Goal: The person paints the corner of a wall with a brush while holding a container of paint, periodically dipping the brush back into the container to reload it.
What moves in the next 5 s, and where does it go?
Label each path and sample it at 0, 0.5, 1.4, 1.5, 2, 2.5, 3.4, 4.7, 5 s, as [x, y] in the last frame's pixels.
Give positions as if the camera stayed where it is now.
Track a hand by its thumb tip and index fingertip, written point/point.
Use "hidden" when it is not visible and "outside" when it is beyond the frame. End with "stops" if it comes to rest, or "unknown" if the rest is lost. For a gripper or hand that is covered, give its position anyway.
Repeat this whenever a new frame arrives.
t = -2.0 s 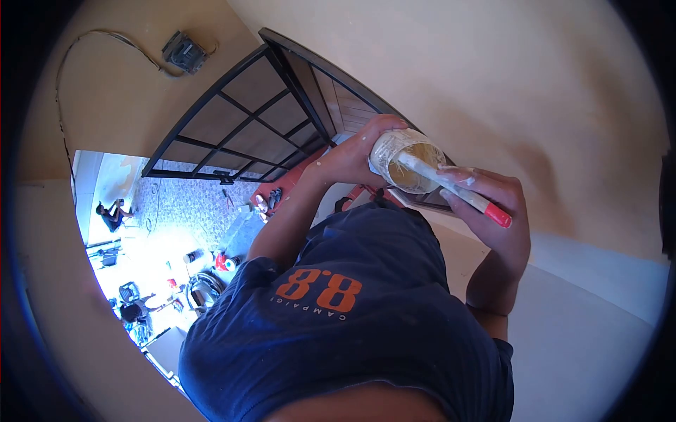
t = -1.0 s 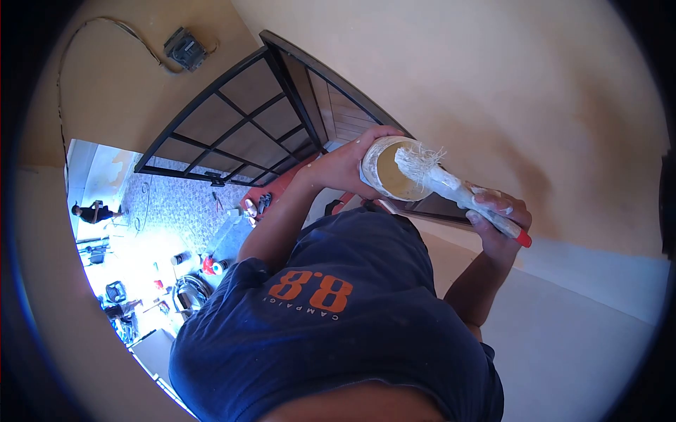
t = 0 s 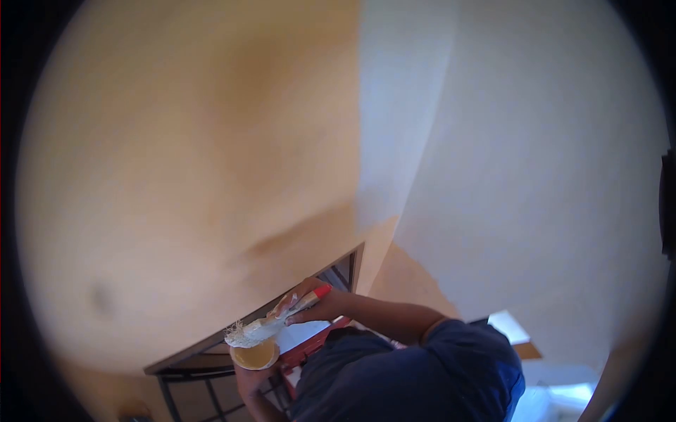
clear plastic paint container: [255, 351] [217, 349] [222, 343] [225, 345] [225, 331] [231, 338] [221, 377] [221, 379] [225, 380]
paintbrush with red-tipped handle: [277, 320] [240, 334] [242, 328] [246, 329] [256, 317] [261, 320] [226, 375] [229, 400] [227, 403]
left hand: [275, 365]/[249, 336] [241, 375]/[220, 336] [242, 372]/[228, 337] [242, 370]/[220, 326] [240, 355]/[210, 300] [245, 363]/[218, 314] [234, 401]/[191, 354] [239, 401]/[199, 364] [244, 400]/[201, 364]
right hand: [291, 320]/[285, 310] [253, 343]/[246, 329] [255, 339]/[246, 324] [262, 336]/[253, 322] [268, 327]/[263, 313] [274, 325]/[270, 311] [239, 379]/[222, 370] [236, 398]/[216, 397] [238, 406]/[222, 403]

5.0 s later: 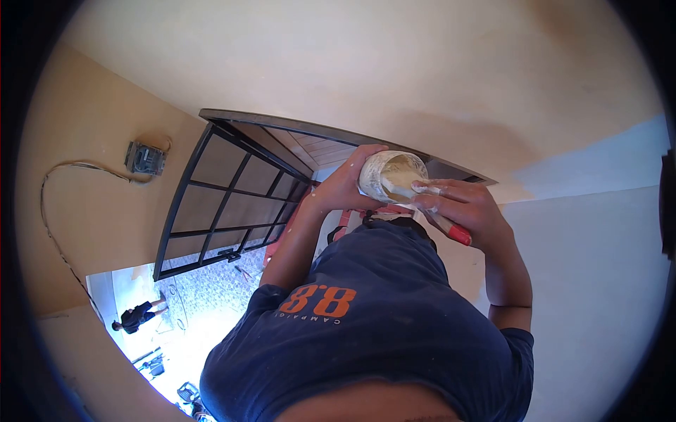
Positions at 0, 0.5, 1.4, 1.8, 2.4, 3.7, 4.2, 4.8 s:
clear plastic paint container: [392, 177] [391, 174] [398, 186] [191, 259] hidden hidden hidden hidden
paintbrush with red-tipped handle: [425, 203] [454, 193] [467, 185] hidden hidden hidden hidden hidden
left hand: [383, 204]/[386, 149] [385, 204]/[387, 145] [390, 223]/[398, 154] [205, 322]/[202, 190] unknown
right hand: [429, 212]/[424, 201] [458, 207]/[463, 196] [482, 193]/[487, 187] unknown

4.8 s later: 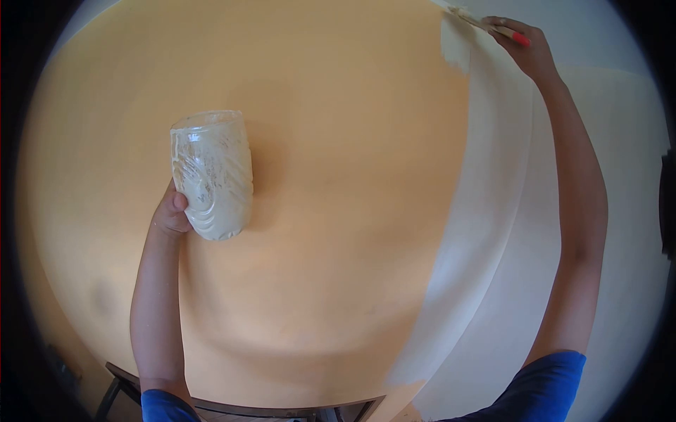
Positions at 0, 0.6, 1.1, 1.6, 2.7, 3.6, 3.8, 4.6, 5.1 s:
clear plastic paint container: [212, 175] [210, 138] [208, 128] hidden [208, 117] [214, 114] [212, 115] [206, 122] [204, 121]
paintbrush with red-tipped handle: [488, 27] [469, 3] [488, 23] [489, 93] [492, 97] [507, 127] [502, 47] [500, 82] [503, 155]
left hand: [179, 199]/[219, 150] [174, 160]/[221, 122] [173, 145]/[220, 114] unknown
right hand: [498, 35]/[492, 22] [474, 9]/[469, 2] [495, 31]/[491, 18] [499, 94]/[490, 80] [501, 100]/[494, 92] [516, 133]/[508, 123] [509, 49]/[504, 39] [508, 89]/[501, 78] [510, 164]/[506, 154]

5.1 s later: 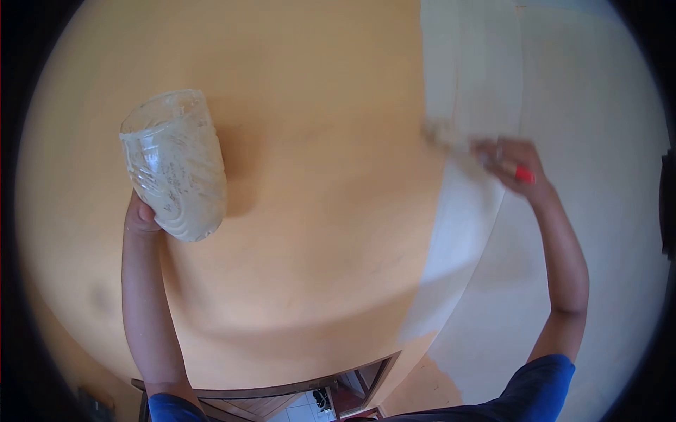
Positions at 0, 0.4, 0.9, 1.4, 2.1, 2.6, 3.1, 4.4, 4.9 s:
clear plastic paint container: [174, 164] [172, 164] [173, 171] [180, 175] [181, 176] [189, 176] [189, 174] [175, 157] [178, 154]
paintbrush with red-tipped handle: [478, 152] [477, 72] [456, 170] [428, 5] outside [430, 80] [437, 40] [450, 53] [448, 163]
right hand: [486, 160]/[481, 151] [486, 81]/[479, 69] [466, 178]/[459, 170] [437, 11]/[432, 1] outside [439, 82]/[428, 67] [445, 52]/[439, 39] [456, 67]/[450, 55] [458, 168]/[447, 160]

